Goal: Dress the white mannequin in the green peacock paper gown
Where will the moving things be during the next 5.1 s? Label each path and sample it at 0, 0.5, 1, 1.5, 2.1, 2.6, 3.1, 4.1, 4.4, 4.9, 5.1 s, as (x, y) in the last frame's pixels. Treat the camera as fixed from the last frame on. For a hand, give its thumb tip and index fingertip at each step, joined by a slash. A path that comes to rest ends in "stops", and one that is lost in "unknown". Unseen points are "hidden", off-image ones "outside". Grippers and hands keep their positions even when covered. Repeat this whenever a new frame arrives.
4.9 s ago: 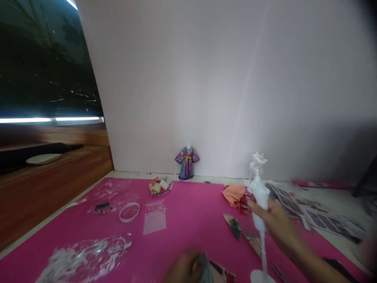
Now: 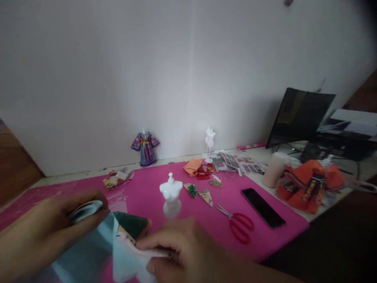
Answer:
green peacock paper gown: (112, 245) (145, 234) (117, 218) (162, 194) (167, 188) (162, 191) (157, 198) (172, 205) (173, 205) (169, 214) (162, 221)
right hand: (157, 269)/(133, 253) (186, 247)/(174, 245) (194, 202)/(190, 196) (176, 180)/(177, 169) (179, 176)/(182, 174) (188, 169)/(187, 175) (186, 169)/(186, 174) (181, 198)/(173, 191) (180, 203)/(173, 191) (176, 210)/(169, 201) (176, 211)/(167, 200)

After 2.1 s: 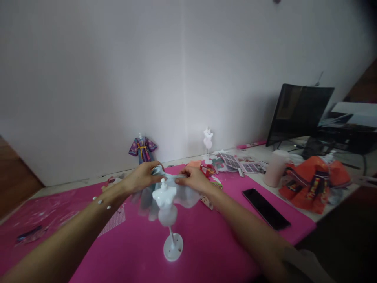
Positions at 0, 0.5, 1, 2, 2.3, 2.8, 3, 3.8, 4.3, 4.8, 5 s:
white miniature mannequin: (168, 214) (168, 214) (168, 214) (168, 214) (168, 214) (168, 214) (168, 214) (168, 214) (168, 214) (159, 191) (162, 192)
green peacock paper gown: (163, 193) (157, 197) (151, 206) (165, 213) (167, 213) (162, 223) (155, 231) (157, 219) (159, 230) (159, 231) (162, 227)
left hand: (164, 177)/(162, 177) (163, 178)/(154, 183) (156, 179)/(150, 184) (162, 204)/(161, 206) (167, 215)/(170, 209) (161, 217)/(167, 213) (158, 211)/(157, 217) (169, 253)/(177, 230) (146, 219)/(149, 228) (155, 207)/(159, 189) (155, 206)/(160, 190)
right hand: (176, 181)/(178, 178) (183, 174)/(184, 179) (181, 174)/(181, 178) (174, 205)/(166, 198) (175, 210)/(166, 198) (170, 218)/(162, 209) (170, 219)/(160, 208) (180, 219)/(164, 214) (166, 216)/(169, 231) (174, 203)/(174, 224) (176, 199)/(170, 208)

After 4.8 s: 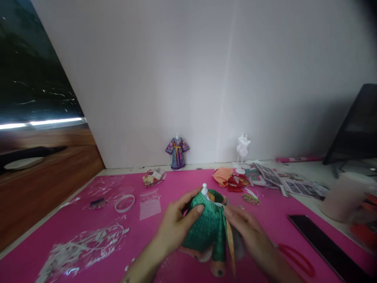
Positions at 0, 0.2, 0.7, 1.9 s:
white miniature mannequin: (204, 191) (207, 192) (211, 203) (216, 215)
green peacock paper gown: (209, 231) (210, 228) (204, 231) (215, 249)
left hand: (204, 206)/(204, 189) (205, 205)/(205, 190) (204, 203)/(206, 214) (209, 226)/(211, 214)
right hand: (225, 208)/(223, 229) (225, 204)/(216, 211) (221, 194)/(218, 202) (225, 221)/(220, 217)

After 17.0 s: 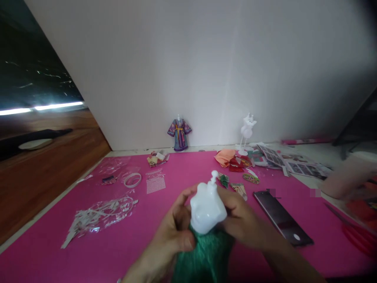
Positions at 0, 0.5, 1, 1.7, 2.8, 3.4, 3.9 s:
white miniature mannequin: (207, 214) (197, 177) (203, 178) (205, 174) (205, 176) (203, 177) (203, 179)
green peacock paper gown: (205, 257) (204, 207) (200, 204) (204, 197) stops
left hand: (196, 241)/(202, 188) (194, 184)/(191, 178) (198, 178)/(195, 180) (193, 182)/(190, 181) (201, 186)/(198, 178) (200, 190)/(199, 181) (201, 192)/(205, 183)
right hand: (203, 216)/(195, 216) (200, 179)/(195, 173) (203, 180)/(202, 173) (206, 176)/(208, 171) (205, 179)/(207, 172) (208, 179)/(208, 175) (209, 186)/(207, 178)

